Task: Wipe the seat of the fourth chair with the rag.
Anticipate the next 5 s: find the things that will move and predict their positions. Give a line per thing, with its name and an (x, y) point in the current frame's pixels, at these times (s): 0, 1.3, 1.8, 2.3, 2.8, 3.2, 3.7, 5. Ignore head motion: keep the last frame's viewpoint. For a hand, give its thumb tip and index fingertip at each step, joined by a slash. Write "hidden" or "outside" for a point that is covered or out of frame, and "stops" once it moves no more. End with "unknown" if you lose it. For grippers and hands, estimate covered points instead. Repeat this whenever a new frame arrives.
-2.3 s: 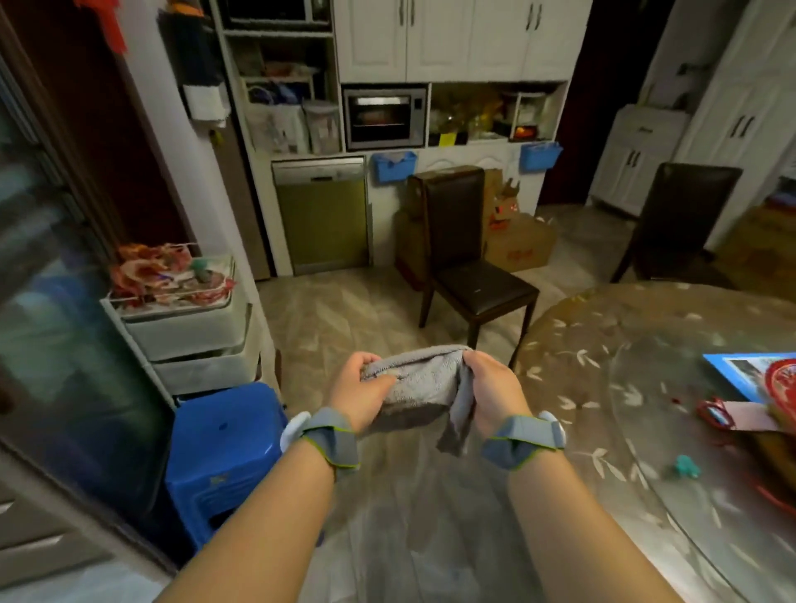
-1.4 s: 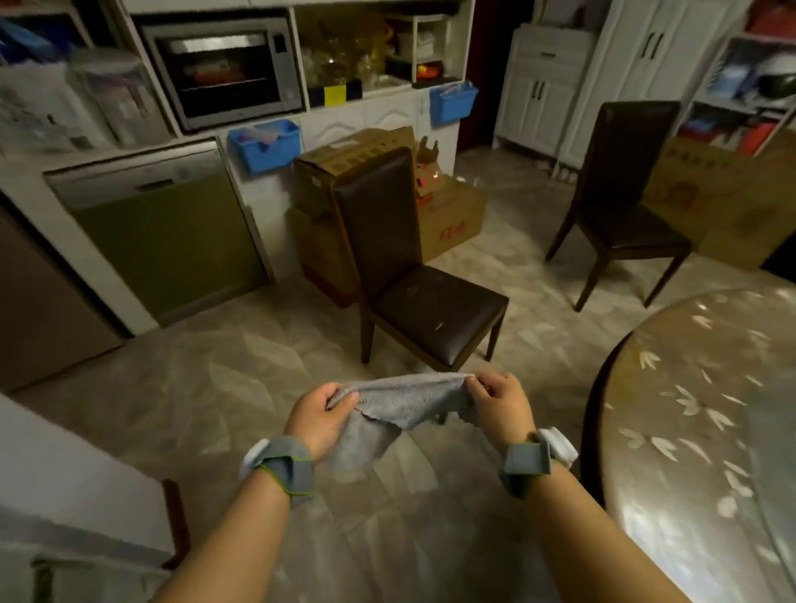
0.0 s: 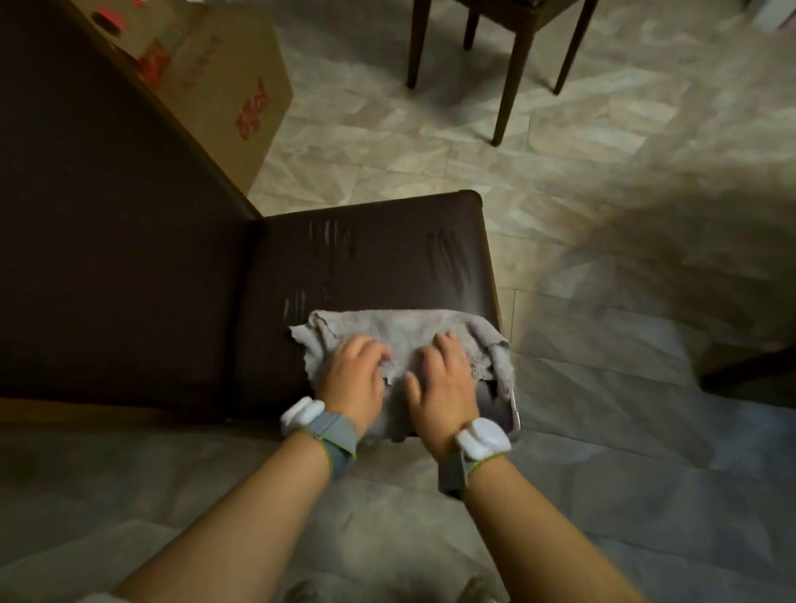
gray cleaning rag: (400, 352) (397, 367) (412, 299) (346, 322) (391, 226) (286, 245) (284, 352) (301, 280)
left hand: (375, 370)/(388, 358) (395, 395)/(404, 351) (406, 341)/(406, 302) (255, 351)/(243, 325) (256, 357)/(243, 328) (260, 364)/(248, 331) (225, 367)/(212, 331) (222, 351)/(221, 322)
right hand: (408, 374)/(421, 352) (403, 391)/(420, 351) (443, 285)/(454, 254) (299, 365)/(297, 318) (355, 225)/(377, 198) (260, 252)/(257, 230) (295, 351)/(277, 363) (295, 296)/(286, 267)

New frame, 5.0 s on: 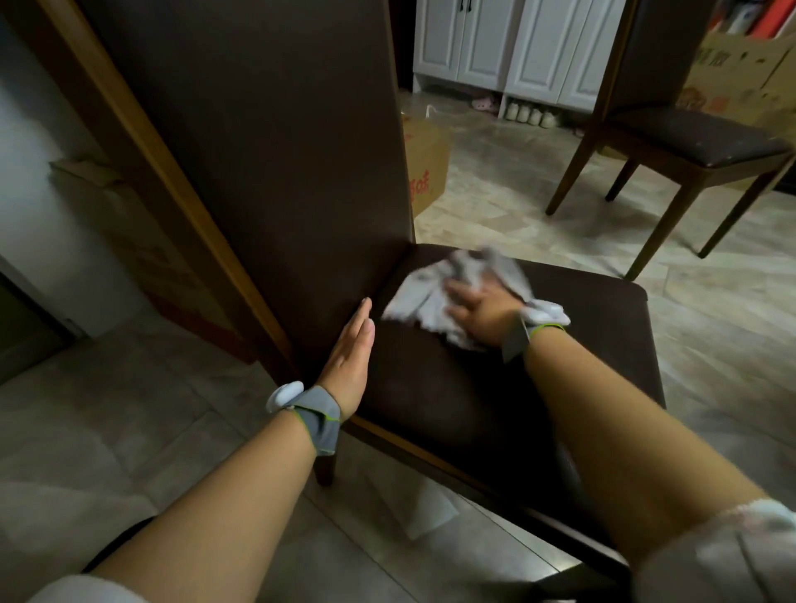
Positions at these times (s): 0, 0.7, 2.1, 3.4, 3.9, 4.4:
gray cleaning rag: (450, 295) (447, 344) (596, 385) (592, 309) (597, 303) (597, 322)
left hand: (365, 319)/(368, 299) (389, 346)/(394, 337) (635, 414)/(634, 363) (595, 283)/(598, 282) (599, 286)/(602, 276) (623, 316)/(632, 292)
right hand: (440, 306)/(438, 280) (476, 313)/(489, 268) (653, 414)/(646, 399) (622, 269)/(611, 281) (615, 276)/(616, 268) (626, 336)/(623, 321)

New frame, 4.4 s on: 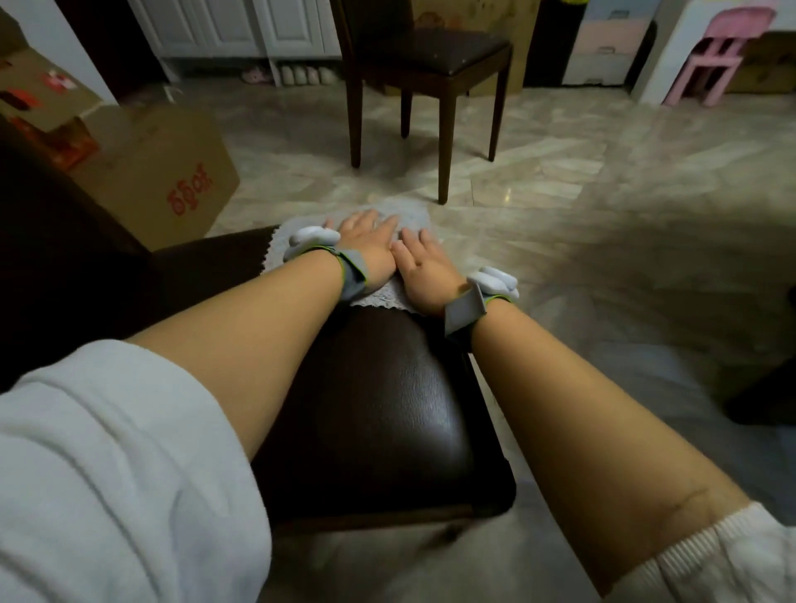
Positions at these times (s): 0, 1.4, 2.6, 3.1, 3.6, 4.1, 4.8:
gray cleaning rag: (371, 255) (170, 419) (188, 272) (151, 270) (172, 266) (297, 247) (344, 257)
left hand: (390, 238)/(392, 209) (187, 518)/(162, 394) (166, 266)/(139, 251) (181, 261)/(129, 240) (195, 264)/(146, 245) (328, 222)/(318, 220) (383, 267)/(370, 229)
right hand: (394, 258)/(397, 242) (164, 556)/(177, 393) (172, 268)/(173, 245) (129, 242)/(152, 240) (168, 243)/(186, 238) (336, 230)/(331, 211) (385, 258)/(405, 233)

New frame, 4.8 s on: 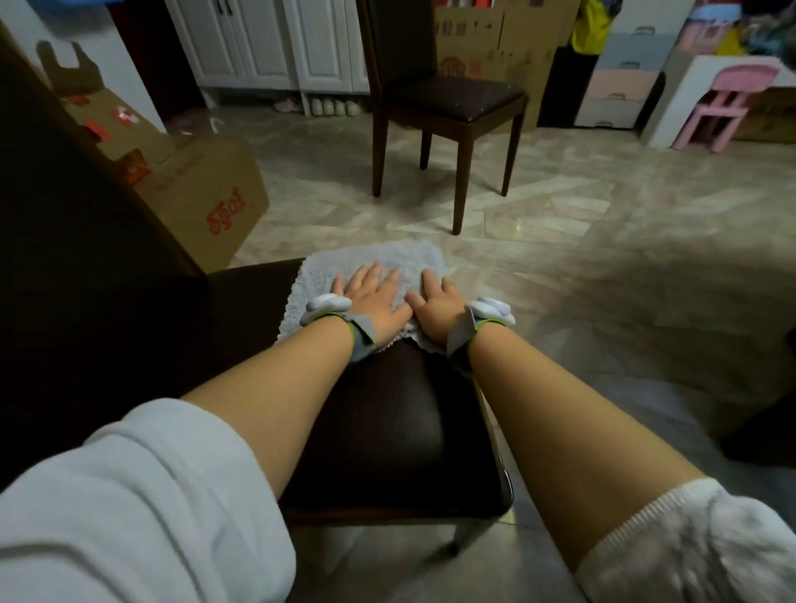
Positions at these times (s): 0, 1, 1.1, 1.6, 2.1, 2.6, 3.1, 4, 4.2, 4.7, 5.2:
gray cleaning rag: (373, 290) (361, 418) (322, 424) (173, 439) (171, 389) (189, 313) (248, 296) (275, 285) (292, 285) (384, 274) (373, 361)
left hand: (407, 301)/(396, 267) (375, 507)/(371, 417) (332, 508)/(322, 422) (190, 536)/(139, 479) (187, 406)/(146, 385) (211, 321)/(178, 314) (232, 277)/(197, 272) (256, 260)/(244, 267) (286, 254)/(270, 250) (392, 249)/(381, 238) (406, 372)/(397, 322)
right hand: (408, 292)/(425, 271) (372, 497)/(412, 411) (328, 502)/(364, 412) (153, 479)/(130, 428) (153, 372)/(159, 355) (168, 293)/(193, 284) (235, 272)/(245, 265) (270, 266)/(288, 255) (291, 262)/(303, 255) (400, 252)/(412, 245) (414, 378)/(446, 338)

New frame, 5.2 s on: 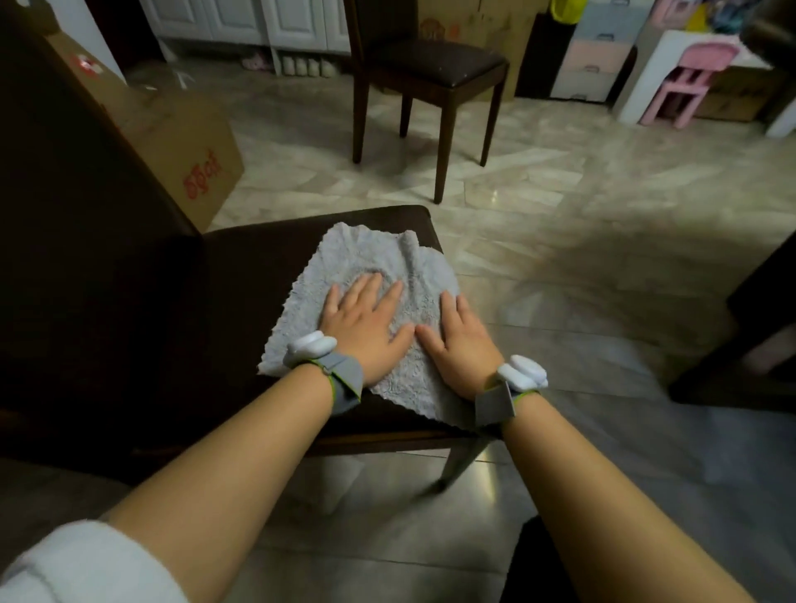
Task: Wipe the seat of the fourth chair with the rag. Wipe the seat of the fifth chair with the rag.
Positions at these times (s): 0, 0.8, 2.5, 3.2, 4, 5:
gray cleaning rag: (379, 311) (234, 350) (312, 320) outside outside outside
left hand: (411, 319)/(400, 275) (247, 434)/(210, 343) (286, 327)/(269, 354) outside outside outside
right hand: (417, 324)/(444, 290) (239, 429)/(247, 344) (350, 315)/(367, 325) outside outside outside

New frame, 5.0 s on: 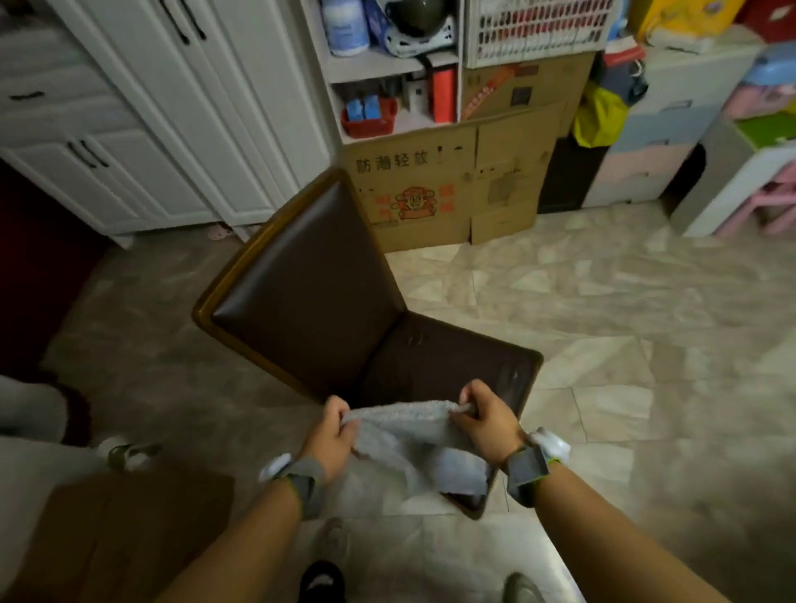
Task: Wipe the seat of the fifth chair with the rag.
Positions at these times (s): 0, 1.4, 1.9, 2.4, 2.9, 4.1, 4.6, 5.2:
gray cleaning rag: (413, 438) (460, 414) (499, 369) (489, 388) (453, 460) (463, 432) (489, 378) (495, 364)
left hand: (353, 421)/(350, 424) (461, 421)/(477, 399) (502, 351)/(505, 340) (492, 393)/(500, 372) (446, 504)/(464, 475) (465, 430)/(472, 401) (489, 371)/(489, 348) (488, 351)/(495, 336)
right hand: (456, 413)/(463, 410) (468, 416)/(495, 401) (508, 346)/(512, 340) (501, 390)/(516, 380) (453, 505)/(476, 491) (459, 442)/(480, 419) (499, 365)/(511, 354) (507, 350)/(513, 336)

